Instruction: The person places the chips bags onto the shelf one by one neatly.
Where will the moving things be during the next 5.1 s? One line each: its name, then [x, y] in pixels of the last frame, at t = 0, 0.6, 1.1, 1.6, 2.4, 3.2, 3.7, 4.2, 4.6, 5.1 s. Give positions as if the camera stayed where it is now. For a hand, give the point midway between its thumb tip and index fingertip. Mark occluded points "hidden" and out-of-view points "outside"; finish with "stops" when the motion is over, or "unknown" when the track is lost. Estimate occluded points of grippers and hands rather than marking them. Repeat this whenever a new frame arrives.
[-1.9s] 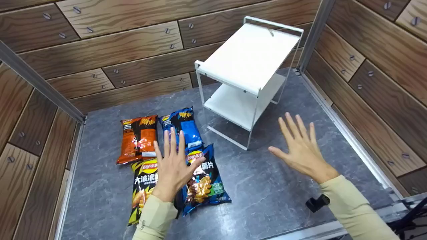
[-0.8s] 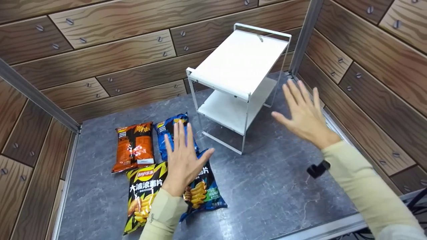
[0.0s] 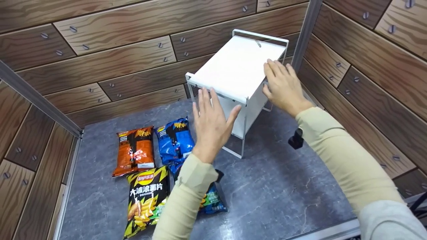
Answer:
white two-tier shelf: [238, 85] [238, 83] [240, 83] [243, 85] [249, 89] stops
left hand: [231, 101] [241, 94] [238, 95] [233, 94] [219, 93] [215, 91] [215, 91] [215, 92] [215, 94] [206, 119]
right hand: [270, 79] [267, 78] [268, 79] [268, 82] [266, 95] [264, 99] [280, 87] [293, 81] stops

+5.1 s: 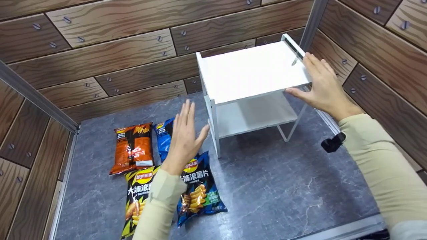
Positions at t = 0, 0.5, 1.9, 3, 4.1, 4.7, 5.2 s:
blue chips bag: [198, 188] [198, 188] [197, 186] [197, 179] [169, 130] [178, 93] [209, 67]
left hand: [207, 118] [201, 151] [215, 197] [199, 183] [169, 142] [175, 106] [208, 78]

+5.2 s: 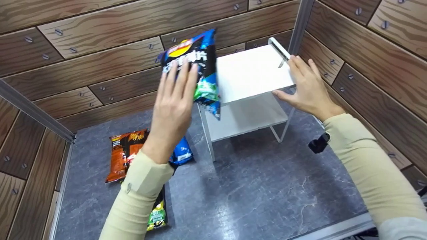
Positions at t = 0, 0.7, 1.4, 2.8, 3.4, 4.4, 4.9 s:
blue chips bag: [190, 73] [241, 68] [260, 63] stops
left hand: [193, 83] [250, 73] [276, 69] [285, 81] [256, 76] [184, 121] [186, 141]

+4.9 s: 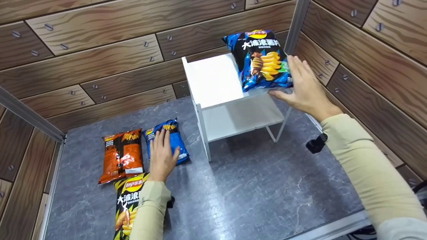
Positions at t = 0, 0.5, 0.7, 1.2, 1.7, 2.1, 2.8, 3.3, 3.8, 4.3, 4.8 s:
blue chips bag: [167, 142] [167, 142] [167, 141] [169, 142] [169, 141] [169, 138] [167, 133] [174, 143] [178, 154] stops
left hand: [181, 141] [190, 150] [191, 153] [192, 154] [186, 150] [182, 145] [163, 139] [167, 150] [172, 162] [186, 160] [203, 163]

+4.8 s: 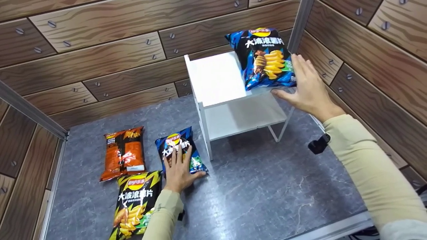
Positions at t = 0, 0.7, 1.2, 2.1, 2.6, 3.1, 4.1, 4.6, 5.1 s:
blue chips bag: [181, 154] [179, 152] [178, 151] [172, 138] [166, 119] [162, 89] [203, 69] [214, 74] [215, 76]

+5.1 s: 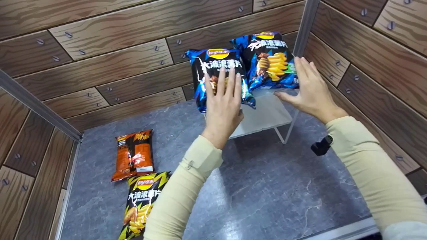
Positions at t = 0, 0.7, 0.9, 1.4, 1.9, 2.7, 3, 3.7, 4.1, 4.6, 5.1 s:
yellow and black chips bag: [141, 204] [141, 204] [141, 204] [141, 204] [141, 204] [141, 204] [141, 204] [148, 199] [160, 193] [176, 181] [182, 176]
left hand: [246, 96] [246, 92] [250, 95] [229, 101] [187, 122] [164, 168] [161, 180] [168, 190] [181, 183] [193, 172] [196, 168]

